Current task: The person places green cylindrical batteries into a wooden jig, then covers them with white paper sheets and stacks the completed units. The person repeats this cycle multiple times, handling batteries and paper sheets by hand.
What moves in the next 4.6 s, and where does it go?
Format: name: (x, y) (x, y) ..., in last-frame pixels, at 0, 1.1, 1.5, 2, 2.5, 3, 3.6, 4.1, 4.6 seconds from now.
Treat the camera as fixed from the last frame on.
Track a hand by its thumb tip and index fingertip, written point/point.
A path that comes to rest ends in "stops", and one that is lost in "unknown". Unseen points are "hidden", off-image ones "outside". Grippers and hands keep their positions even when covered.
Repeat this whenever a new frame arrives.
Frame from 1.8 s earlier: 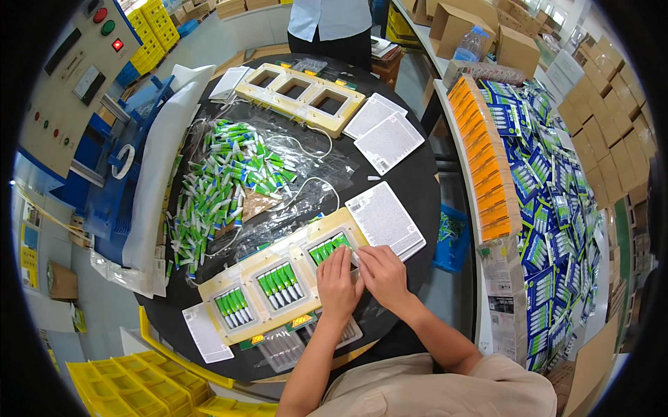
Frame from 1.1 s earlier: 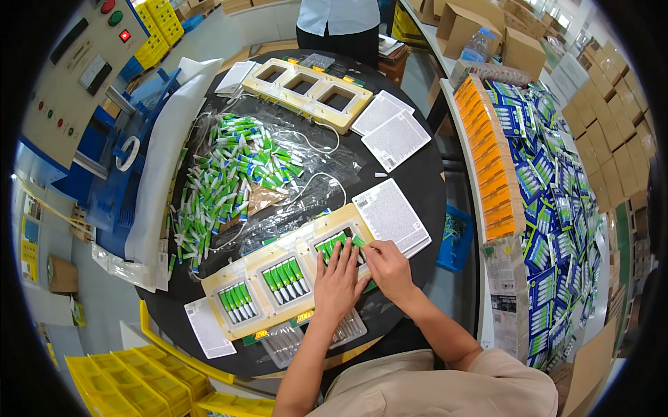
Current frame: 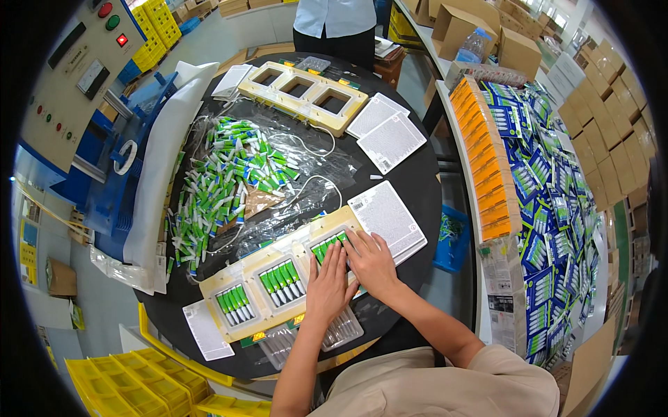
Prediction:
white printed backing card: (385, 217) (338, 265) (342, 261) (342, 261) (342, 261) (342, 261) (342, 261) (333, 276) (149, 135)
white printed backing card: (207, 330) (205, 332) (205, 333) (202, 338) (185, 338) (226, 324) (224, 321) (227, 326) (227, 117)
white printed backing card: hidden (387, 222) (387, 222) (396, 222) (360, 230) (291, 281) stops
left hand: (358, 281)/(341, 248) (232, 354)/(213, 334) (235, 350)/(217, 331) (241, 348)/(224, 331) (232, 339)/(219, 318) (275, 331)/(258, 312) (277, 307)/(255, 279) (270, 306)/(251, 280) (174, 318)/(177, 303)
right hand: (353, 258)/(347, 241) (366, 289)/(355, 272) (390, 268)/(373, 244) (421, 247)/(412, 232) (394, 266)/(384, 248) (315, 311)/(303, 296) (275, 295)/(267, 268) (317, 263)/(315, 235) (440, 187)/(448, 185)

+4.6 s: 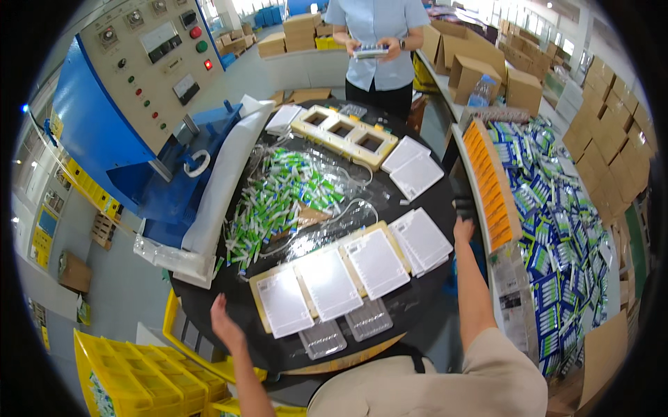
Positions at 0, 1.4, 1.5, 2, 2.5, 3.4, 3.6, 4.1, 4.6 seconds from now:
round black turntable: (318, 219) (301, 228) (303, 227) (310, 229) (298, 235) stops
stack of clear blister trays: hidden hidden hidden hidden hidden (253, 326) (258, 346) (256, 355) (231, 361)
stack of clear blister trays: (354, 109) (354, 109) (354, 109) (376, 309) (368, 314) (354, 320) stops
left hand: (217, 307)/(221, 297) (241, 357)/(249, 344) (223, 346)/(233, 336) (201, 328)/(214, 323) (218, 341)/(227, 338) (254, 334)/(254, 335) (259, 351)/(256, 352) (262, 363)/(258, 362) (236, 365)/(232, 364)
right hand: (456, 214)/(463, 212) (384, 329)/(378, 329) (382, 329)/(376, 329) (383, 331)/(380, 318) (372, 336)/(369, 329) (315, 375)/(309, 372) (268, 382)/(265, 382) (257, 359)/(254, 345) (260, 349)/(261, 339)

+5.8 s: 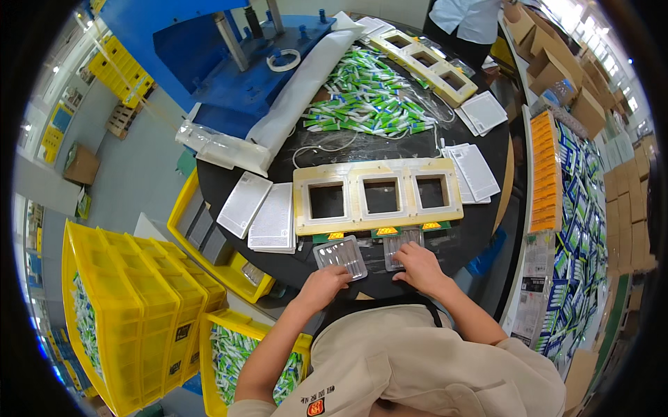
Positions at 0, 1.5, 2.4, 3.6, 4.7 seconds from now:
left hand: (344, 288)/(348, 280) (322, 252)/(310, 242) (336, 250)/(331, 228) (329, 219)/(325, 199) (375, 238)/(372, 225)
right hand: (394, 278)/(395, 262) (341, 217)/(343, 215) (348, 208)/(349, 208) (393, 214)/(396, 214) (384, 225)/(385, 219)

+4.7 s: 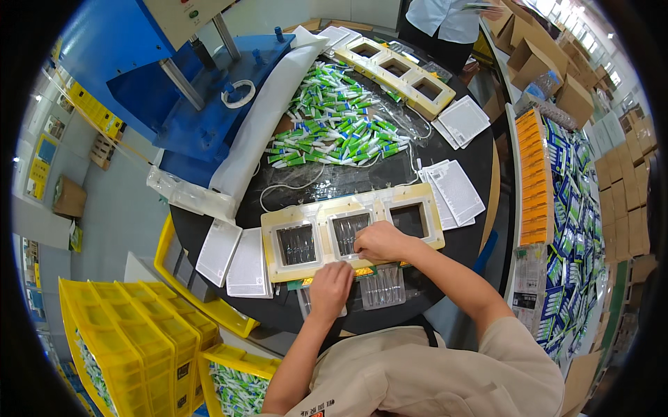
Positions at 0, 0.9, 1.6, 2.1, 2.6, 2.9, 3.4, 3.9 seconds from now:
clear blister tray: hidden (392, 210) (406, 223) (412, 223) stops
green and white tube: hidden hidden hidden (292, 160) (283, 245) (286, 245) (280, 242) (280, 242)
green and white tube: hidden hidden hidden (323, 151) (295, 239) (295, 241) (287, 240) (287, 240)
green and white tube: hidden hidden hidden hidden (281, 181) (281, 181) (279, 178) (295, 239)
left hand: (352, 275)/(347, 263) (358, 282)/(356, 262) (343, 236)/(340, 224) (309, 179)/(311, 171) (289, 270)/(291, 259) (289, 267)/(290, 255) (276, 235)/(272, 218) (273, 172)/(274, 163)
right hand: (361, 259)/(362, 252) (376, 224)/(374, 224) (407, 235)/(408, 226) (334, 164)/(328, 156) (307, 256)/(302, 243) (301, 258)/(300, 244) (285, 183)/(291, 179) (312, 263)/(304, 254)

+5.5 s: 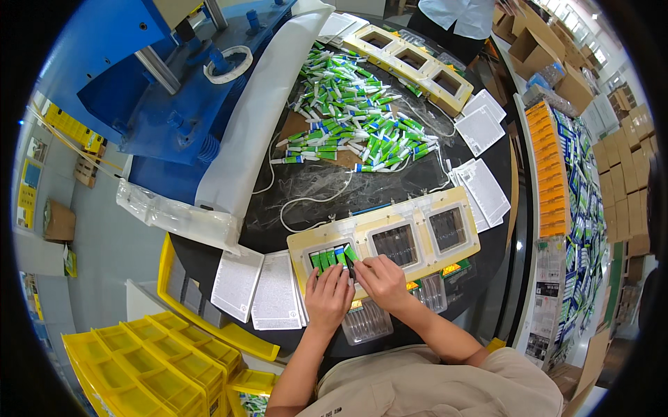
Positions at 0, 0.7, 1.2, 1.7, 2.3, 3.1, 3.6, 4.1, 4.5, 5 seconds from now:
green and white tube: hidden hidden hidden (286, 160) (371, 243) (379, 246) stops
green and white tube: hidden hidden hidden (302, 146) (409, 243) (388, 246) stops
green and white tube: hidden hidden hidden hidden (378, 187) (378, 187) (373, 183) (399, 242) stops
green and white tube: hidden hidden hidden hidden (316, 164) (316, 164) (316, 164) (311, 170) (325, 208) (415, 249)
green and white tube: hidden hidden hidden hidden hidden hidden hidden hidden (405, 165) (438, 211)
left hand: (348, 282)/(346, 271) (352, 293)/(347, 270) (350, 292)/(342, 265) (290, 182)/(288, 162) (355, 257)/(358, 240) (375, 260)/(372, 247) (386, 271)/(382, 251) (309, 179)/(312, 170) (315, 207)/(314, 200) (411, 276)/(422, 259)
right hand: (359, 273)/(358, 262) (355, 274)/(355, 264) (350, 274)/(352, 263) (305, 158)/(308, 154) (418, 247)/(417, 237) (394, 275)/(386, 266) (385, 188)/(377, 179) (397, 258)/(398, 245) (397, 188)/(397, 184) (432, 215)/(432, 207)

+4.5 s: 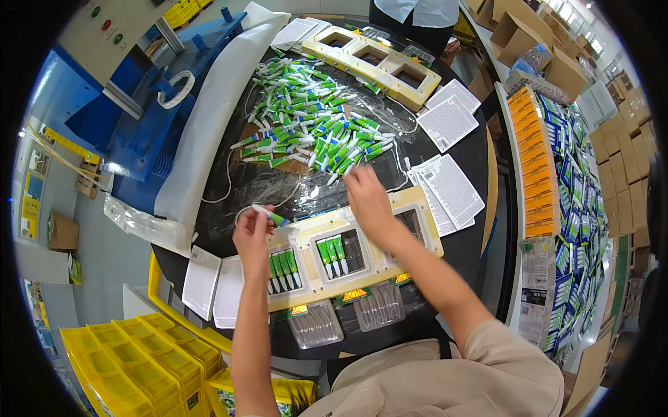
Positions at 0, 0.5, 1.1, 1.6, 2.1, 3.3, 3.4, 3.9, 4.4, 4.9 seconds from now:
green and white tube: (270, 215) (358, 255) (351, 250) (347, 245) (349, 249) stops
green and white tube: (352, 167) (386, 215) (366, 240) (355, 241) stops
green and white tube: hidden hidden hidden hidden hidden (372, 248) (393, 241) (382, 231) (385, 231) (387, 240)
green and white tube: hidden hidden hidden hidden hidden (389, 176) (413, 203) (390, 228) (393, 230) (395, 237)
left hand: (264, 214)/(264, 207) (363, 282)/(372, 265) (355, 274)/(360, 262) (359, 276)/(350, 259) (352, 277)/(345, 256) (379, 246)/(381, 237) (394, 256)/(398, 245) (400, 263)/(393, 243) (396, 261)/(394, 245) (355, 160)/(351, 159)
right hand: (348, 191)/(348, 187) (384, 219)/(384, 210) (374, 254)/(371, 242) (365, 268)/(356, 251) (365, 190)/(363, 180) (406, 186)/(403, 178) (425, 212)/(423, 201) (406, 252)/(403, 233) (402, 241)/(405, 231) (393, 161)/(394, 158)

